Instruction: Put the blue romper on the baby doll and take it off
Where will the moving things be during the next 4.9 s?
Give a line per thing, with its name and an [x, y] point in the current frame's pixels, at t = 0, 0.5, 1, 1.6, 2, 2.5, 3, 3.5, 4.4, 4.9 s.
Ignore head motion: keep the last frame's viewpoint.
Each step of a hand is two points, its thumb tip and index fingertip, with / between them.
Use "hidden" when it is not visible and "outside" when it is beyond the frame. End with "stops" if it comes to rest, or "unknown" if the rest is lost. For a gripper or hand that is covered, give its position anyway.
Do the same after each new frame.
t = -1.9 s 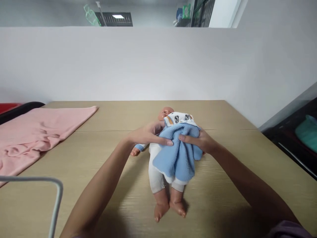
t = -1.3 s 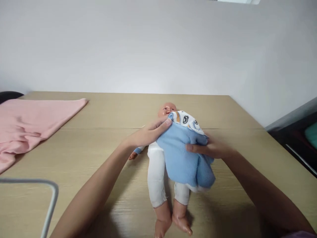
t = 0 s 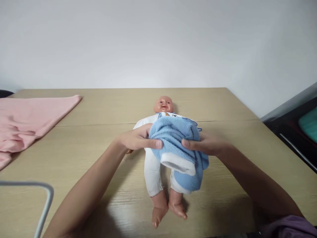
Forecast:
blue fleece romper: [179, 147] [183, 147] [192, 148] [190, 190] [176, 217] [166, 209] [164, 208] [167, 202] stops
left hand: [169, 148]/[160, 149] [175, 147]/[170, 147] [190, 160]/[184, 133] [170, 178]/[165, 166] [157, 203]/[154, 190] [154, 204]/[151, 191] [151, 207]/[150, 201] [150, 205]/[149, 190] [151, 202]/[148, 179] [151, 202]/[149, 185]
right hand: [181, 146]/[170, 144] [190, 143]/[190, 153] [188, 148]/[181, 133] [184, 179]/[179, 166] [169, 210]/[175, 206] unknown

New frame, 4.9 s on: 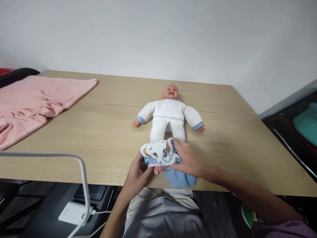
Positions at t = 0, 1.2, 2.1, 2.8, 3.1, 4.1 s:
blue fleece romper: [167, 161] [170, 150] [176, 153] [176, 153] [176, 153] [173, 156]
left hand: [154, 161]/[153, 151] [147, 142]/[149, 143] [173, 151]/[171, 143] [172, 153]/[177, 153] [175, 154]/[181, 148] [165, 153]/[177, 150]
right hand: [166, 163]/[168, 152] [185, 149]/[177, 137] [186, 148]/[181, 142] [186, 146]/[187, 149] [185, 159]/[189, 155] [189, 154]/[182, 153]

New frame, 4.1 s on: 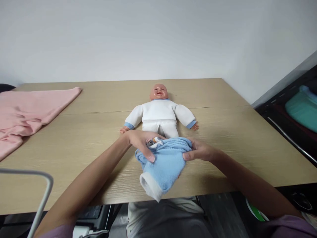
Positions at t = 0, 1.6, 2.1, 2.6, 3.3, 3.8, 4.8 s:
blue fleece romper: [165, 163] [163, 153] [165, 150] [166, 151] [166, 152] [169, 150] [171, 155]
left hand: [154, 163]/[170, 155] [145, 166]/[157, 152] [154, 160]/[159, 156] [164, 152]/[161, 155] [166, 153]/[168, 152] [167, 163]/[181, 144] [171, 168]/[183, 156]
right hand: [182, 160]/[175, 159] [176, 163]/[165, 159] unknown

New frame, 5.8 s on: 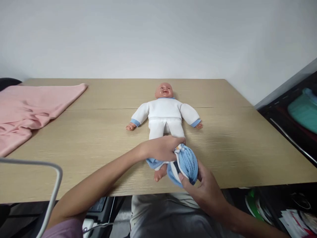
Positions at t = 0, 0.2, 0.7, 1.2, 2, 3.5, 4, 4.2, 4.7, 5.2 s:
blue fleece romper: [181, 163] [184, 164] [186, 175] [187, 166] [191, 164] [182, 154] [176, 154] [176, 152] [174, 144] [173, 137]
left hand: [177, 156]/[182, 152] [177, 161]/[181, 155] [179, 168]/[187, 161] [178, 164]/[184, 154] [186, 164]/[187, 148] [192, 164]/[185, 151] [168, 161]/[165, 149] [164, 161]/[165, 154] [160, 137]/[163, 132] [160, 127]/[162, 124]
right hand: [180, 172]/[180, 160] [188, 171]/[188, 161] [189, 183]/[190, 180] [197, 172]/[197, 164] [206, 167]/[204, 161] [199, 152]/[195, 147] [190, 142]/[192, 140] [186, 135]/[188, 133] [183, 127]/[185, 126] [179, 118]/[181, 120]

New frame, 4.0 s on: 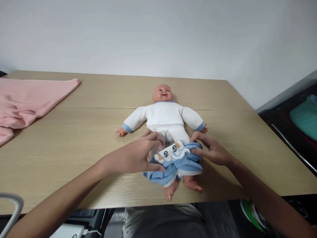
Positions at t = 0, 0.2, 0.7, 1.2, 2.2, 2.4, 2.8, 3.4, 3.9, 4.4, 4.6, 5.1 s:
blue fleece romper: [174, 163] [174, 160] [172, 151] [171, 142] [169, 141] [169, 141] [168, 141] [170, 139] [170, 140] [170, 140] [169, 137] [170, 141]
left hand: [165, 171]/[162, 157] [160, 170]/[162, 162] [157, 143]/[160, 137] [157, 131]/[160, 128] [150, 127]/[149, 129] [150, 127]/[152, 128] [152, 131]/[149, 129] [154, 129]/[151, 132] [153, 119]/[153, 123] [155, 124]/[151, 124] [155, 117]/[152, 118] [152, 127]/[153, 126]
right hand: [189, 149]/[191, 147] [185, 141]/[188, 139] [183, 132]/[184, 131] [179, 122]/[181, 124] [182, 129]/[179, 128] [184, 128]/[183, 128] [182, 127]/[183, 128] [186, 121]/[186, 126] [186, 118]/[185, 122] [182, 123]/[186, 126] [177, 116]/[181, 118] [186, 122]/[185, 126]

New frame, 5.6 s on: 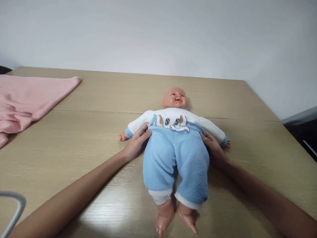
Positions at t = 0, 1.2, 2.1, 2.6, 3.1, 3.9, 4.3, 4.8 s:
left hand: [154, 130]/[157, 127] [151, 131]/[153, 132] [154, 128]/[152, 132] [153, 126]/[151, 131] [150, 125]/[150, 128] [149, 126]/[149, 128] [148, 127]/[148, 129] [147, 128]/[149, 131]
right hand: [198, 132]/[194, 133] [195, 133]/[196, 136] [196, 131]/[196, 134] [196, 128]/[197, 133] [196, 130]/[196, 132] [184, 114]/[183, 113] [147, 122]/[138, 120] [145, 123]/[138, 123]

